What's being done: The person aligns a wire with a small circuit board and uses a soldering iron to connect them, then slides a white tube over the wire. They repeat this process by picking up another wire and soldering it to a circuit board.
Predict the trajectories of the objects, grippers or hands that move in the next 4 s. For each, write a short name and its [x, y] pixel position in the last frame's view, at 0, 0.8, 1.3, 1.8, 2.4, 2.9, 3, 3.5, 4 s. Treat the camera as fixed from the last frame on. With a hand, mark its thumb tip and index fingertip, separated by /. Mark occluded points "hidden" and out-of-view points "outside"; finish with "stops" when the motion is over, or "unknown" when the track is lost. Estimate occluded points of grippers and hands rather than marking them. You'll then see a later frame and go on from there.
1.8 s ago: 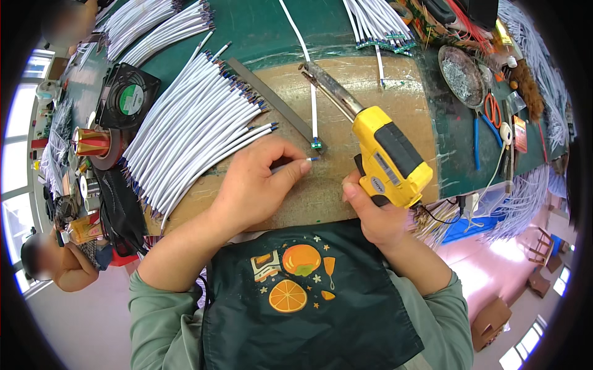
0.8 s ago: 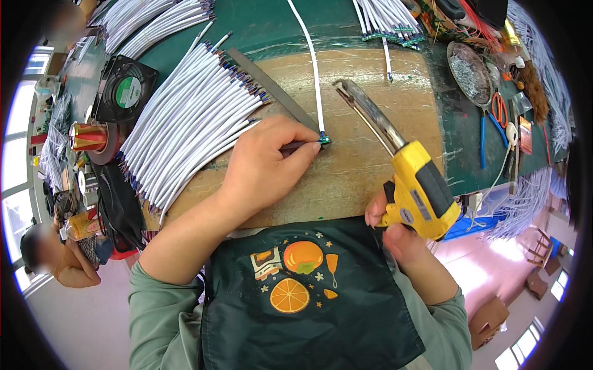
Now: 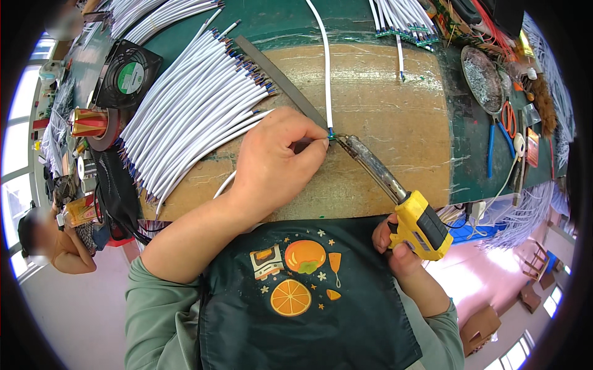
yellow soldering gun: [417, 217] [416, 214] [417, 214] [436, 210] [418, 122] [416, 177] [420, 170] [525, 114] [412, 98]
long white cable with small circuit board: [324, 42] [324, 42] [324, 42] [324, 42] [358, 63] [381, 97] [383, 99] [414, 117] [383, 41]
short white wire: [226, 183] [227, 184] [227, 184] [226, 183] [332, 194] [291, 139] [292, 140] [298, 144] hidden
left hand: [320, 143]/[318, 137] [318, 143]/[317, 138] [317, 143]/[317, 140] [318, 142]/[317, 137] [347, 205]/[344, 186] [320, 139]/[313, 137] stops
right hand: [396, 253]/[389, 215] [398, 247]/[390, 223] [402, 249]/[390, 212] [416, 247]/[405, 197] [386, 168]/[387, 119] [380, 217]/[383, 169] [384, 213]/[385, 159] [510, 165]/[482, 105] [383, 148]/[378, 89]

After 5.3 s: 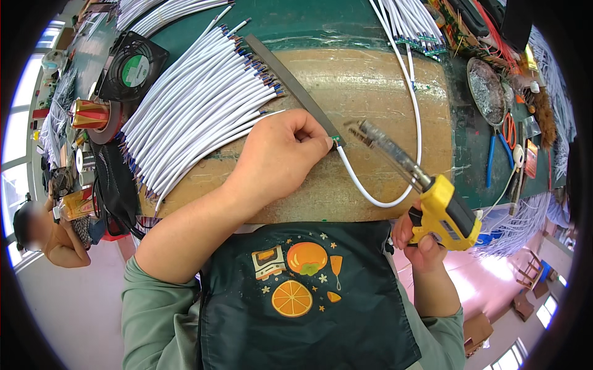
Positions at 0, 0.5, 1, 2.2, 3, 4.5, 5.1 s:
yellow soldering gun: [443, 205] [435, 197] [434, 197] [316, 92] [536, 177] [394, 150] [397, 163]
long white cable with small circuit board: [419, 134] [419, 135] [419, 136] [229, 31] [311, 25] [324, 40] [324, 40]
short white wire: hidden hidden hidden hidden hidden [322, 190] [286, 161]
right hand: [427, 243]/[413, 195] [425, 233]/[407, 204] [423, 230]/[408, 209] [317, 139]/[288, 95] [530, 198]/[515, 155] [350, 192]/[362, 157] [349, 193]/[353, 183]

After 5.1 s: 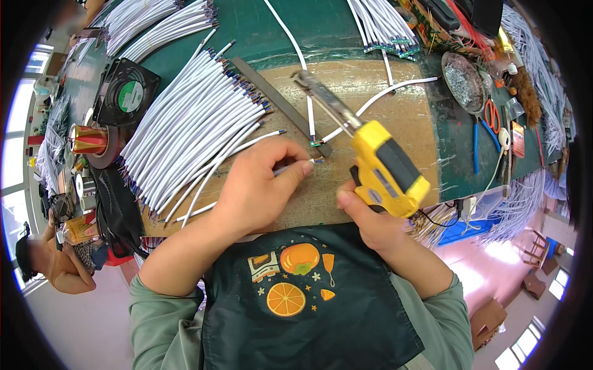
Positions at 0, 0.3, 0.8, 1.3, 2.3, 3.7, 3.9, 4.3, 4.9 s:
yellow soldering gun: [383, 162] [411, 170] [410, 198] [407, 212] [403, 208] [430, 206] [445, 213] [473, 200] [429, 124]
long white cable with small circuit board: [299, 54] [299, 54] [299, 54] [299, 54] [299, 54] [299, 54] [314, 59] [365, 131] [353, 116]
short white wire: [377, 96] [377, 96] [377, 96] [377, 96] [377, 96] [377, 96] [384, 94] [396, 171] [360, 149]
short white wire: [280, 171] [279, 157] [278, 153] [283, 148] [201, 196] hidden hidden hidden [244, 215]
left hand: [306, 168]/[301, 161] [303, 155]/[298, 147] [303, 151]/[298, 142] [303, 149]/[300, 141] [306, 147]/[302, 144] [306, 148]/[306, 138] [323, 164]/[324, 155] [353, 187]/[348, 183] [306, 151]/[303, 150]
right hand: [341, 195]/[344, 185] [368, 205]/[381, 165] [379, 240]/[381, 189] [381, 245]/[380, 215] [377, 241]/[376, 216] [410, 240]/[400, 198] [423, 248]/[413, 201] [435, 227]/[432, 172] [412, 155]/[402, 118]

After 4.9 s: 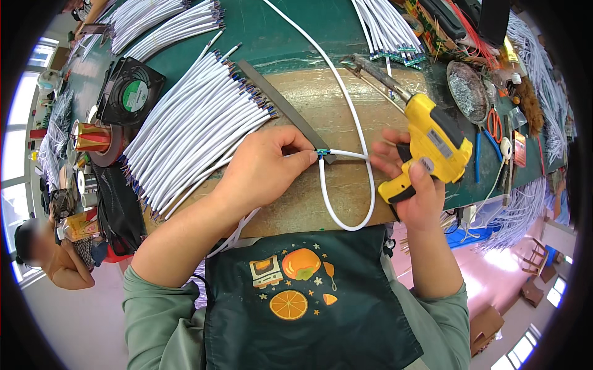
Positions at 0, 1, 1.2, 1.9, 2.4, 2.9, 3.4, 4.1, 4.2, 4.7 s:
yellow soldering gun: [433, 134] [442, 182] [428, 221] [409, 234] [409, 232] [420, 231] [415, 231] [408, 227] [416, 232] [456, 204]
long white cable with small circuit board: [358, 125] [376, 130] [376, 131] [377, 133] [379, 133] [380, 133] [382, 132] [381, 133] [381, 133] [385, 127]
short white wire: [363, 156] [401, 153] [401, 152] [400, 154] [401, 154] [401, 154] [401, 154] [401, 154] [400, 154] [395, 149]
short white wire: [246, 219] [251, 214] [251, 213] [255, 210] [255, 210] [255, 210] [253, 212] [253, 213] [253, 213] [243, 211]
right hand: [414, 165]/[406, 127] [422, 221]/[408, 179] [409, 260]/[399, 212] [382, 261]/[381, 240] [385, 260]/[381, 244] [399, 263]/[393, 221] [393, 260]/[386, 235] [387, 259]/[383, 236] [396, 264]/[388, 224] [441, 235]/[425, 193]

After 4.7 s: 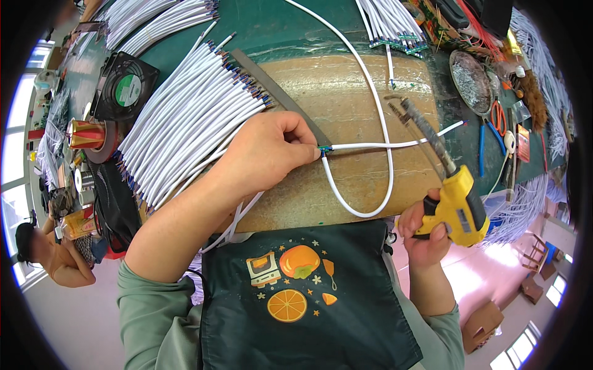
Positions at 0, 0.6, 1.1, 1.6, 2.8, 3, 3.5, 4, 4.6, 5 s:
yellow soldering gun: [461, 199] [483, 180] [482, 184] [486, 178] [475, 176] [473, 174] [469, 171] [471, 175] [472, 176] [476, 172]
short white wire: [237, 205] [217, 201] hidden hidden hidden hidden hidden hidden hidden hidden
short white wire: hidden [250, 204] [250, 204] [250, 204] [244, 165] [219, 160] stops
long white cable with small circuit board: hidden hidden hidden hidden hidden hidden outside outside outside [281, 18]
right hand: [444, 231]/[428, 186] [472, 201]/[457, 166] [472, 203]/[458, 167] [474, 195]/[458, 161] [466, 198]/[450, 165] [464, 196]/[449, 164] [457, 194]/[447, 164] [457, 196]/[447, 165] [457, 195]/[447, 164] [463, 192]/[450, 161]

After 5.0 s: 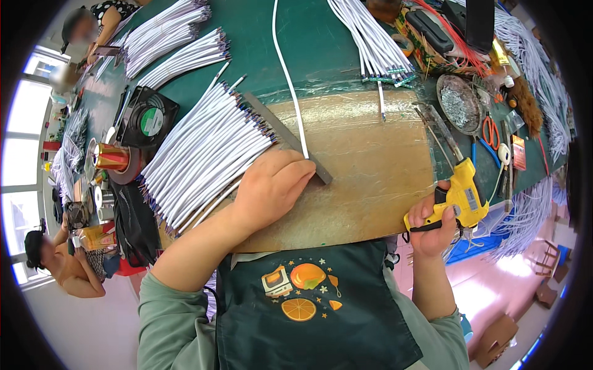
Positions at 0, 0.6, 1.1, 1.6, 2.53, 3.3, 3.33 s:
yellow soldering gun: [465, 188] [466, 188] [476, 169] [475, 130] stops
left hand: [306, 175]/[310, 166] [302, 173]/[303, 169] [298, 172]/[299, 168] [223, 170]/[219, 159] [188, 180]/[182, 174] [174, 183]/[171, 177] [174, 182]/[170, 176]
right hand: [452, 207]/[439, 181] [454, 208]/[440, 181] [476, 184]/[454, 167] [486, 143]/[471, 149] [499, 159]/[505, 169] stops

